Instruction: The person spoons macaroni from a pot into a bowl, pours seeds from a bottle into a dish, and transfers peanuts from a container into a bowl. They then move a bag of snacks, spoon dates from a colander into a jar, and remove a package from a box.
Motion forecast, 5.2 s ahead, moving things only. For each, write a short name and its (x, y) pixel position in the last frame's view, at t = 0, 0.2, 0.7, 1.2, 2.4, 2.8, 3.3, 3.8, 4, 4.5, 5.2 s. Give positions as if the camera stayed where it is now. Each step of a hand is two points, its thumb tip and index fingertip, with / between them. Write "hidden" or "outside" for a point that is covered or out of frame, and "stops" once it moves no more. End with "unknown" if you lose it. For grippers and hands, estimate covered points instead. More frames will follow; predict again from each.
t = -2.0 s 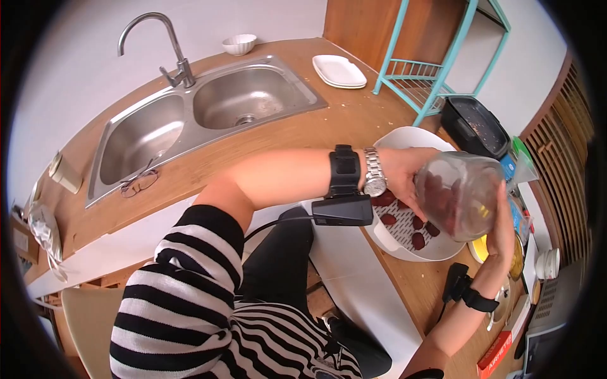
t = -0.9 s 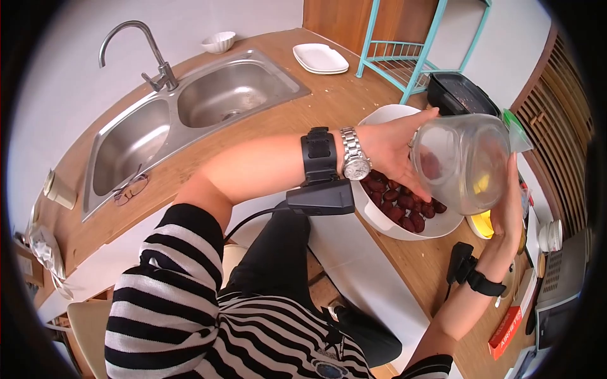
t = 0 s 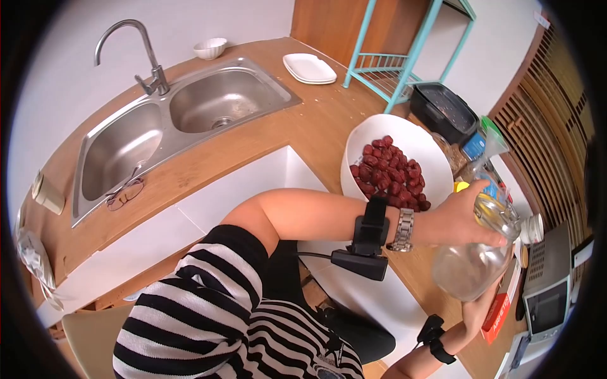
clear glass jar: (474, 254) (459, 271) (444, 271) (449, 268) (447, 266) (446, 266) (435, 243) (423, 206) (422, 205) (406, 166) (405, 128)
white plastic colander: (396, 169) (396, 169) (396, 169) (396, 169) (393, 164) (344, 119) (341, 106) (337, 102) stops
pile of red dates: (389, 174) (389, 174) (389, 174) (389, 174) (386, 172) (342, 122) (343, 110) (339, 108) stops
left hand: (497, 244)/(485, 185) (484, 268)/(477, 206) (464, 273)/(464, 217) (459, 281)/(472, 224) (370, 215)/(367, 205) (347, 162)/(340, 157) (333, 141)/(326, 131) (330, 135)/(323, 126) (329, 136)/(322, 127) (322, 132)/(316, 123) (318, 131)/(314, 123)
right hand: (457, 283)/(507, 247) (436, 306)/(485, 268) (418, 306)/(470, 270) (421, 300)/(461, 270) (438, 295)/(469, 271) (438, 292)/(467, 270) (427, 265)/(463, 241) (428, 220)/(459, 188) (424, 216)/(442, 199) (406, 161)/(419, 162) (400, 117)/(411, 122)

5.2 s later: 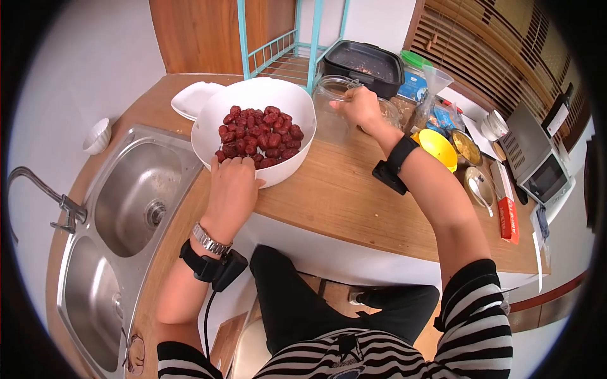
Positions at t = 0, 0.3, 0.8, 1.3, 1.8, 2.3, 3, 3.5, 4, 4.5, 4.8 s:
clear plastic bag: (444, 117) (444, 117) (444, 117) (444, 117) (444, 117) (444, 117) (444, 117) (438, 119) (444, 106) (488, 82) (508, 118)
bunch of blue snack packets: (442, 117) (442, 117) (442, 117) (442, 117) (442, 117) (442, 117) (442, 117) (437, 119) (443, 106) (487, 82) (508, 118)
left hand: (259, 181)/(249, 175) (264, 177)/(254, 174) (268, 171)/(258, 169) (270, 165)/(260, 159) (411, 177)/(401, 173) (427, 163)/(422, 174) (425, 162)/(420, 175) (425, 164)/(421, 176) (426, 164)/(421, 176) (427, 165)/(421, 175) (440, 169)/(441, 180)
right hand: (331, 106)/(344, 103) (324, 101)/(339, 100) (342, 108)/(356, 95) (457, 211)/(456, 208) (452, 231)/(451, 234) (451, 238)/(451, 236) (457, 105)/(467, 112) (450, 118)/(452, 122) (453, 94)/(453, 97) (507, 75)/(506, 78) (536, 125)/(528, 122)

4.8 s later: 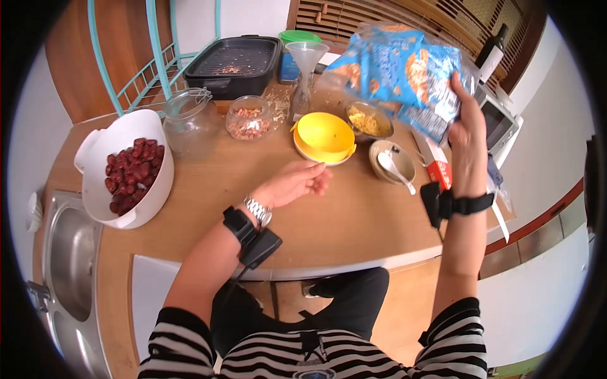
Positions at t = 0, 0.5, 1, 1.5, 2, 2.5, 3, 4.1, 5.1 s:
clear plastic bag: (400, 76) (346, 185) (259, 232) (253, 215) (275, 200) (260, 204) (266, 191) (193, 127) (221, 114)
bunch of blue snack packets: (400, 76) (337, 180) (242, 229) (227, 208) (220, 196) (260, 205) (277, 200) (277, 200) (288, 199)
left hand: (318, 164)/(326, 174) (279, 195)/(318, 183) unknown
right hand: (453, 74)/(441, 73) (400, 216)/(396, 202) (275, 320)/(296, 285) (335, 210)/(316, 212) (360, 202)/(350, 181) (337, 212)/(335, 195) (335, 217)/(336, 206) (301, 241)/(326, 200) (317, 171)/(333, 133)

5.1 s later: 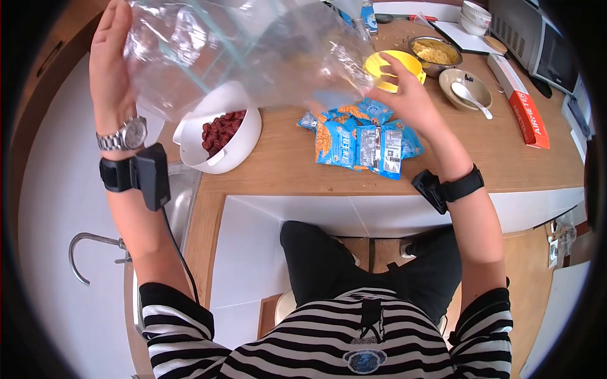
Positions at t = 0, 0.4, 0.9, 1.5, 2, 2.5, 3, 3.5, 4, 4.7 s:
clear plastic bag: (247, 57) (353, 149) (364, 158) (362, 154) (332, 82) (360, 132) (350, 125) (337, 166) (346, 171) (341, 168)
left hand: (123, 17)/outside (318, 239)/(349, 230) (316, 247)/(341, 234) (310, 139)/(299, 94) (250, 75)/(270, 71) (333, 186)/(309, 139) (321, 197)/(333, 170) (336, 162)/(328, 120) (329, 182)/(325, 132) (326, 207)/(326, 154)
right hand: (365, 93)/(381, 59) (406, 130)/(431, 45) (437, 186)/(427, 175) (458, 109)/(443, 91) (404, 65)/(409, 50) (425, 119)/(421, 117) (424, 188)/(413, 157) (426, 214)/(403, 195) (424, 162)/(415, 143) (384, 155)/(378, 112)

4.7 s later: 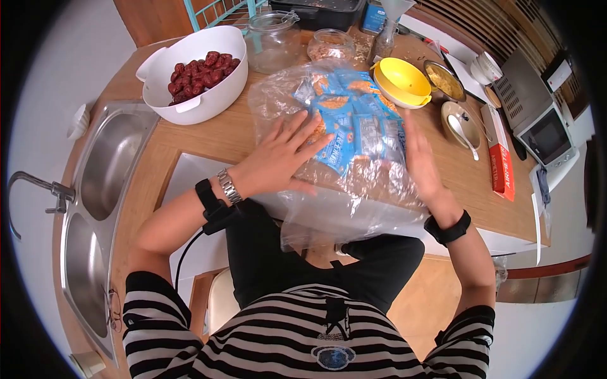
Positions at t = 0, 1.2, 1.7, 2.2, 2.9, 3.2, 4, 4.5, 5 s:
clear plastic bag: (340, 156) (318, 110) (326, 97) (382, 70) (454, 210) (466, 186) (472, 180) (473, 179) (468, 179)
left hand: (309, 193)/(330, 137) (266, 141)/(258, 128) (271, 128)/(288, 109) (298, 19)/(306, 5) (438, 206)/(427, 175) (456, 240)/(472, 203) (463, 221)/(470, 209) (460, 230)/(471, 205) (457, 218)/(457, 186)
right hand: (385, 157)/(396, 117) (379, 125)/(381, 137) (374, 137)/(383, 115) (468, 74)/(470, 72) (492, 209)/(498, 190) (494, 189)/(492, 179) (509, 170)/(515, 157) (495, 175)/(504, 161) (461, 180)/(472, 161)

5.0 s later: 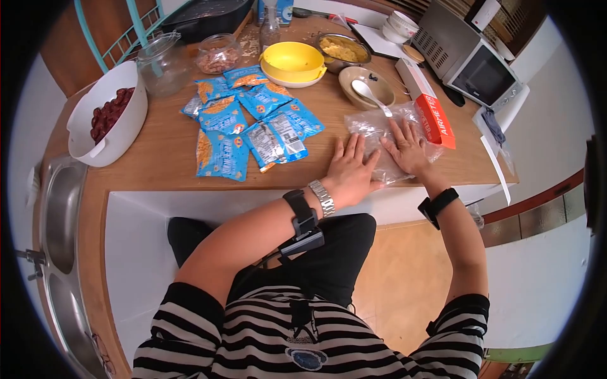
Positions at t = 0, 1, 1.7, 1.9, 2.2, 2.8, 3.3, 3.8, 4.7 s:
clear plastic bag: (391, 140) (397, 139) (397, 139) (397, 139) (397, 139) (397, 139) (392, 137) (399, 147) (250, 129)
bunch of blue snack packets: (249, 120) (249, 118) (257, 116) (257, 114) (257, 109) (257, 110) (268, 110) stops
long red and white box: (427, 104) (427, 104) (427, 104) (427, 104) (427, 104) (427, 104) (427, 103) (430, 104) (462, 123)
left hand: (383, 184)/(375, 150) (236, 179)/(226, 141) (244, 157)/(228, 104) (221, 147)/(208, 90) (230, 153)/(213, 100) (253, 158)/(232, 106) (382, 194)/(398, 161) (378, 179)/(392, 172) (152, 186)/(152, 186)

